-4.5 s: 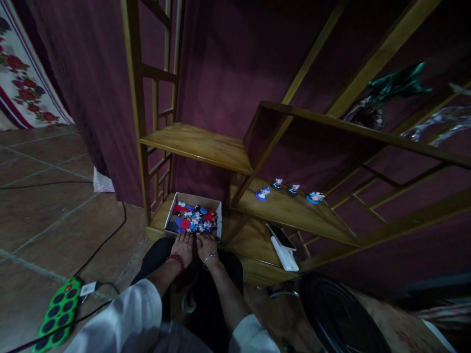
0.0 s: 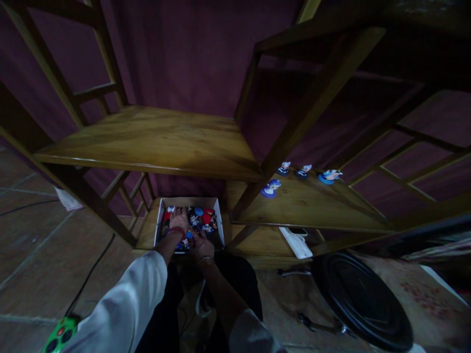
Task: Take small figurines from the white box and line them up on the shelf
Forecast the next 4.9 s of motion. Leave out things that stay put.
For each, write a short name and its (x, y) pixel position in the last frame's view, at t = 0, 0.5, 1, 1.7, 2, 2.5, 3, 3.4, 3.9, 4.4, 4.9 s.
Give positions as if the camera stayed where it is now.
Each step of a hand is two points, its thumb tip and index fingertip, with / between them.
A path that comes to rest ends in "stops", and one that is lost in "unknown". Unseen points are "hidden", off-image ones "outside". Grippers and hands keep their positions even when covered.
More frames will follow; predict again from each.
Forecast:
right hand: (193, 241)/(191, 227) (194, 242)/(190, 226) (193, 242)/(190, 227) (194, 246)/(190, 229) (194, 246)/(190, 229) (194, 245)/(191, 228) (193, 242)/(190, 230) (206, 236)/(205, 227) (206, 223)/(207, 223) (208, 227)/(206, 224) (201, 234)/(200, 229)

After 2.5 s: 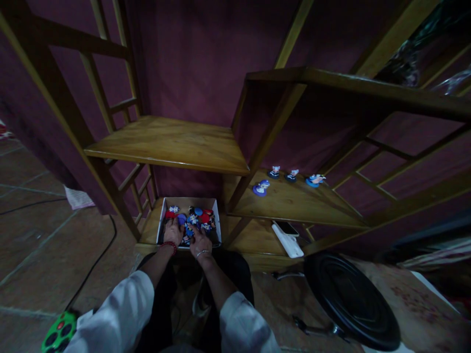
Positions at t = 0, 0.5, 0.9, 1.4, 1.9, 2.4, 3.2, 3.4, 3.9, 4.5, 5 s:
left hand: (182, 225)/(177, 218) (179, 225)/(179, 215) (180, 226)/(180, 215) (180, 226)/(180, 216) (181, 225)/(180, 215) (182, 225)/(180, 216) (180, 226)/(183, 218) (179, 226)/(182, 218) (176, 227)/(179, 218) (172, 228)/(171, 222) (181, 237)/(179, 231)
right hand: (194, 239)/(191, 225) (193, 238)/(191, 227) (205, 233)/(204, 225) (205, 221)/(206, 222) (207, 225)/(205, 222) (200, 231)/(200, 226) (184, 241)/(188, 238) (184, 242)/(187, 239) (190, 231)/(191, 228) (190, 233)/(192, 231) (193, 230)/(195, 228)

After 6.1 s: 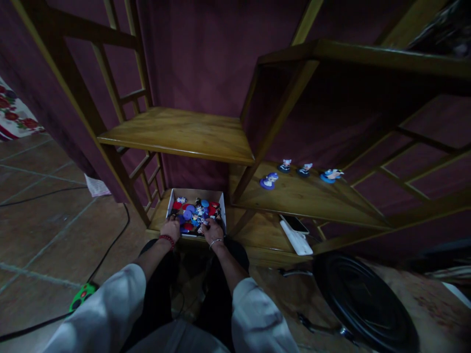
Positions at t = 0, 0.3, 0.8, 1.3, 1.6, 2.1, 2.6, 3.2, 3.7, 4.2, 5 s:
small black round figurine base: (172, 218) (174, 215) (176, 214) (180, 218) (182, 221) (180, 219) (182, 221) (190, 223) stops
left hand: (177, 226)/(180, 222) (176, 225)/(177, 224) (178, 219)/(179, 217) (182, 222)/(183, 220) (186, 225)/(183, 222) (186, 226)/(183, 221) (184, 226)/(184, 223) (188, 225)/(190, 220) (192, 227)/(192, 222) (190, 227)/(190, 221) (191, 223)/(192, 219)

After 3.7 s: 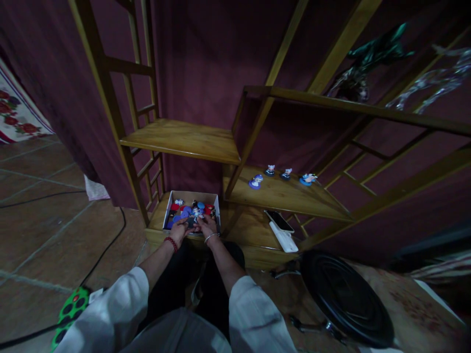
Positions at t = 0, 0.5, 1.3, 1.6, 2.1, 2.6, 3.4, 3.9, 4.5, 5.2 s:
left hand: (189, 224)/(190, 219) (187, 224)/(187, 219) (189, 219)/(190, 216) (190, 220)/(190, 213) (189, 228)/(189, 220) (189, 228)/(188, 221) (188, 227)/(187, 225) (188, 227)/(187, 228) stops
right hand: (196, 217)/(198, 216) (196, 217)/(198, 216) (196, 217)/(197, 217) (196, 217)/(198, 215) (196, 224)/(198, 221) (194, 225)/(196, 220) (194, 224)/(194, 218) (193, 226)/(192, 219) (191, 226)/(191, 219) (192, 230)/(192, 225)

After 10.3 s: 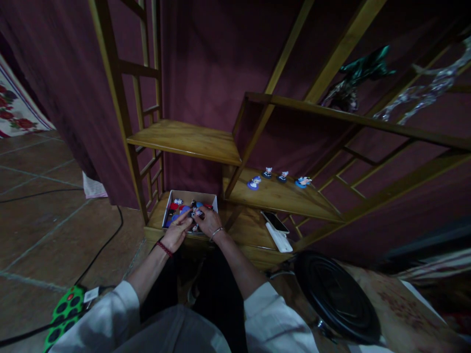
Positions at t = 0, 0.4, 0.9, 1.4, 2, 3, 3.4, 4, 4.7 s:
small black round figurine base: (192, 216) (192, 213) (193, 214) (193, 213) (193, 211) (194, 212) (195, 211) (196, 213) (201, 214)
left hand: (192, 221)/(191, 210) (189, 213)/(191, 206) (190, 215)/(192, 209) (191, 215)/(192, 207) (191, 213)/(192, 205) (191, 213)/(193, 207) (193, 214)/(193, 206) (194, 215)/(194, 207) (200, 215)/(201, 207)
right hand: (195, 216)/(195, 212) (195, 213)/(194, 208) (196, 214)/(193, 208) (196, 213)/(194, 208) (196, 212)/(195, 204) (196, 212)/(195, 206) (197, 211)/(196, 205) (198, 213)/(196, 207) (206, 214)/(203, 206)

